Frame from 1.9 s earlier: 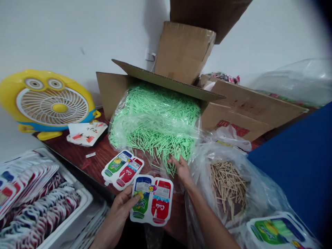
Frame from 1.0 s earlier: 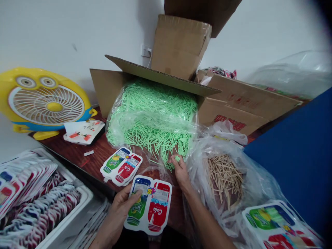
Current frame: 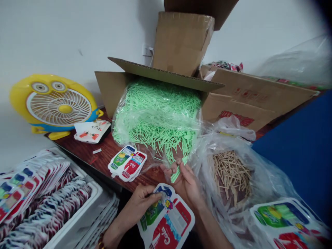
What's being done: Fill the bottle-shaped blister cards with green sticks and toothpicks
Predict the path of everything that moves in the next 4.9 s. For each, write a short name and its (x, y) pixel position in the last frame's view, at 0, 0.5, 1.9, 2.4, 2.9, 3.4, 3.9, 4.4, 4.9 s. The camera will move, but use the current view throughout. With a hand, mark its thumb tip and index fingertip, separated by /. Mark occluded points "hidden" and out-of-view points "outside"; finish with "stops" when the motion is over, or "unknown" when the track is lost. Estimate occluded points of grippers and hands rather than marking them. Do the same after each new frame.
Sprite and Cola bottle-shaped pack: (166, 218) (171, 220) (171, 215) (172, 209) (173, 211) (174, 212) (173, 209) (173, 211) (176, 218)
small bunch of green sticks: (179, 169) (179, 176) (167, 193) (168, 192) (167, 190) (169, 194) (168, 194) (166, 195) hidden
left hand: (164, 194)/(166, 202) (168, 192)/(169, 197) (167, 184)/(168, 194) (168, 186)/(171, 189) (169, 195)/(171, 192) (172, 200)/(172, 200) (174, 201)/(174, 195) (177, 203)/(176, 200) (183, 208)/(180, 206)
right hand: (180, 163)/(179, 163) (178, 172)/(176, 173) (180, 187)/(171, 182) (178, 186)/(172, 190) (179, 184)/(175, 178) (178, 192)/(178, 194) (178, 193)/(178, 196) (180, 196)/(180, 199) (184, 198)/(184, 202)

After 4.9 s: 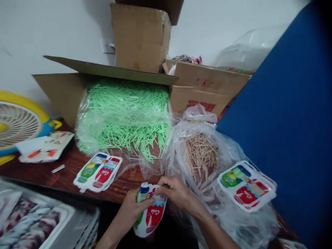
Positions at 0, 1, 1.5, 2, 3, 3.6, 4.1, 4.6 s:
Sprite and Cola bottle-shaped pack: (150, 210) (160, 202) (158, 204) stops
small bunch of brown toothpicks: hidden hidden hidden hidden hidden (207, 160) (198, 166) (198, 166)
left hand: (156, 199)/(155, 198) (165, 193)/(161, 200) (162, 193)/(160, 199) (160, 192)/(159, 197) stops
right hand: (157, 190)/(157, 193) (193, 157)/(193, 160) unknown

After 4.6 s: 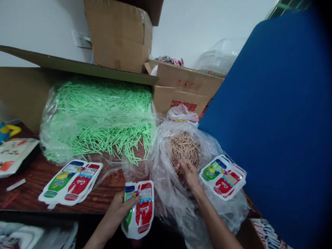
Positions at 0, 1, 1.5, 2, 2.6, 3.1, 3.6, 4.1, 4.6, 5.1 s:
Sprite and Cola bottle-shaped pack: (138, 209) (141, 207) (148, 209) (145, 220) (140, 221) (142, 222) (139, 220) (136, 220) (144, 220) (149, 229)
small bunch of brown toothpicks: (181, 165) (180, 169) (183, 173) (177, 186) (170, 192) (170, 188) (178, 165) (178, 165) (184, 170) (191, 172)
left hand: (142, 197)/(142, 200) (147, 195)/(144, 195) (151, 199)/(148, 203) (149, 213)/(145, 217) (143, 213)/(140, 218) (144, 213)/(141, 219) (144, 213)/(140, 219) (141, 212)/(139, 218) (148, 210)/(144, 215) (152, 217)/(150, 222)
right hand: (182, 162)/(179, 165) (183, 167)/(179, 169) (183, 175)/(178, 174) (176, 187)/(168, 187) (169, 192)/(161, 193) (169, 190)/(162, 193) (177, 166)/(175, 167) (178, 168)/(176, 168) (185, 170)/(183, 170) (191, 170)/(190, 167)

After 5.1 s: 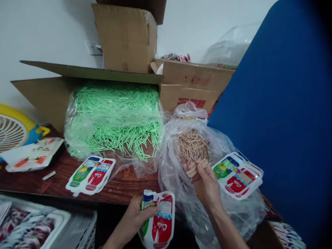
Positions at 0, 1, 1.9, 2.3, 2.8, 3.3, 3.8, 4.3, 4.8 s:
Sprite and Cola bottle-shaped pack: (157, 219) (153, 215) (153, 202) (160, 190) (183, 182) (234, 175) (240, 173) (240, 172) (240, 178)
small bunch of brown toothpicks: (198, 168) (168, 183) (162, 189) (167, 184) (208, 180) (243, 176) (240, 176) (240, 177) hidden
left hand: (160, 209)/(159, 213) (158, 205)/(160, 203) (155, 194)/(156, 197) (159, 189)/(158, 189) (172, 187)/(168, 185) (173, 185)/(172, 179) (212, 174)/(213, 162) (228, 173)/(224, 154) (231, 179)/(222, 151)
right hand: (198, 166)/(196, 163) (164, 188)/(160, 180) (159, 196)/(157, 189) (167, 188)/(165, 183) (192, 181)/(188, 182) (242, 176)/(242, 175) (266, 175)/(262, 174) (258, 176)/(255, 171) (259, 188)/(258, 176)

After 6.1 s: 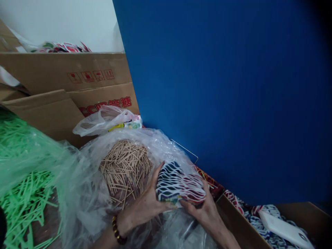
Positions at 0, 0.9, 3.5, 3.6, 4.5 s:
stack of filled bottle-shaped packs: (180, 187) (175, 192) hidden hidden hidden
left hand: (177, 207)/(162, 162) (171, 224)/(156, 168) unknown
right hand: (183, 197)/(190, 176) (182, 207)/(186, 176) unknown

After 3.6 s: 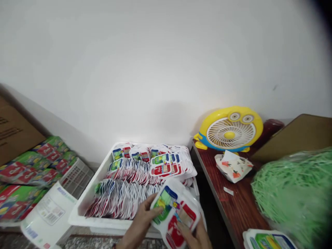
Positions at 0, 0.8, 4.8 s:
Sprite and Cola bottle-shaped pack: (174, 214) (159, 163) hidden
stack of filled bottle-shaped packs: (177, 211) (160, 163) hidden
left hand: (164, 207)/(163, 195) (158, 155)/(158, 153) unknown

